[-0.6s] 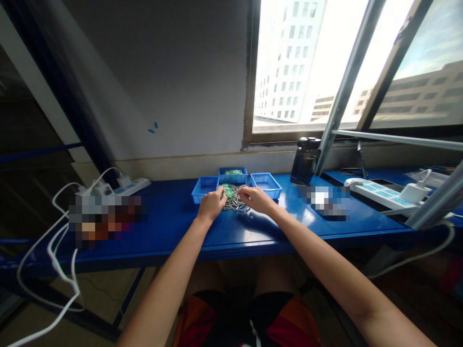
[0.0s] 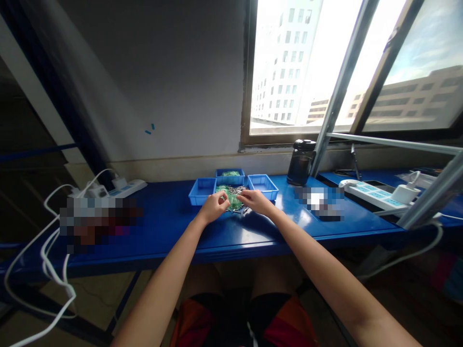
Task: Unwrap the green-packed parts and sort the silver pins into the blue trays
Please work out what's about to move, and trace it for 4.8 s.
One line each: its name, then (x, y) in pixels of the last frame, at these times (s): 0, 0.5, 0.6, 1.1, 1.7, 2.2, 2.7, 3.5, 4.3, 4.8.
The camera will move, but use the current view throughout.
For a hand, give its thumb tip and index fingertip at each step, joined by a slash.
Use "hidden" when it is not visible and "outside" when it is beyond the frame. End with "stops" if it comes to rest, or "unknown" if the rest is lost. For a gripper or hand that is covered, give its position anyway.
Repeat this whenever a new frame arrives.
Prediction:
green plastic packet: (233, 200) (235, 208) (235, 209) (236, 209) (235, 208) (234, 205) (233, 205) (236, 201) stops
left hand: (229, 202)/(227, 204) (231, 209)/(227, 210) (231, 210)/(227, 211) (231, 212)/(229, 217) (230, 214)/(227, 219) (232, 210)/(229, 216) (232, 210)/(230, 215) (234, 207)/(230, 215) (233, 201)/(231, 198) (232, 199)/(231, 199)
right hand: (238, 197)/(245, 204) (237, 207)/(243, 207) (237, 208)/(243, 208) (237, 210)/(248, 214) (237, 214)/(246, 216) (238, 209)/(246, 215) (239, 207)/(246, 214) (238, 205)/(242, 204) (237, 205)/(239, 207) (244, 198)/(238, 201)

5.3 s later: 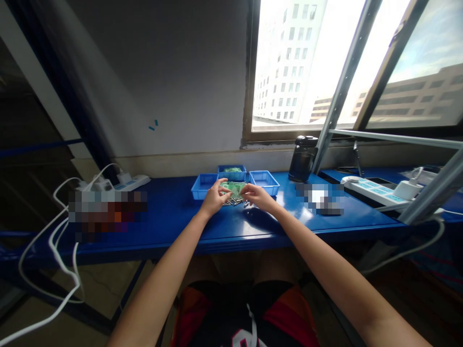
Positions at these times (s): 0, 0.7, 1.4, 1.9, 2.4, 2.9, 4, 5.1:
green plastic packet: (234, 189) (238, 193) (238, 194) (236, 188) (236, 190) (237, 189) (234, 191) (233, 177)
left hand: (233, 193)/(230, 183) (236, 196)/(237, 195) (235, 193)/(233, 195) (232, 192)/(230, 191) (238, 198)/(238, 198) (233, 191)/(232, 192) (235, 195)/(233, 193) (226, 191)/(227, 192)
right hand: (242, 197)/(242, 195) (240, 195)/(239, 195) (244, 191)/(241, 194) (244, 194)/(242, 194) (240, 197)/(238, 193) (241, 194)/(240, 192) (240, 197)/(236, 194) (243, 176)/(240, 176)

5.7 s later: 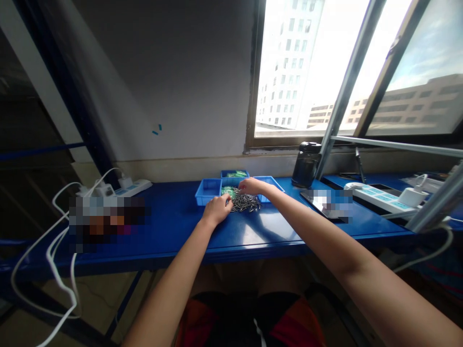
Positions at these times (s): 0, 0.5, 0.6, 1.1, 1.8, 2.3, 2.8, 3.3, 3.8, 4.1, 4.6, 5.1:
translucent green plastic packet: hidden hidden hidden (228, 183) (241, 201) (241, 207) stops
left hand: (230, 202)/(230, 202) (233, 210)/(230, 214) (233, 211)/(231, 214) (235, 210)/(234, 214) (240, 201)/(235, 209) (245, 213)/(239, 211) (245, 211)/(245, 210) (242, 210)/(244, 211) stops
right hand: (241, 193)/(240, 191) (230, 191)/(231, 188) (229, 190)/(230, 187) (235, 183)/(233, 185) (249, 204)/(250, 208) (247, 206)/(252, 215) (246, 210)/(251, 217) (249, 196)/(252, 211) (246, 206)/(256, 212) (245, 208)/(247, 207) (245, 211)/(252, 211) (246, 214)/(252, 211)

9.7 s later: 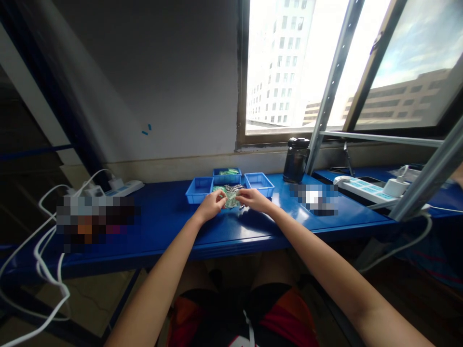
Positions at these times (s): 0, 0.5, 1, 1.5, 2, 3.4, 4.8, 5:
left hand: (229, 199)/(227, 201) (228, 196)/(228, 197) (227, 201)/(228, 201) (231, 203)/(233, 198) (230, 202)/(236, 200) (227, 199)/(230, 198) stops

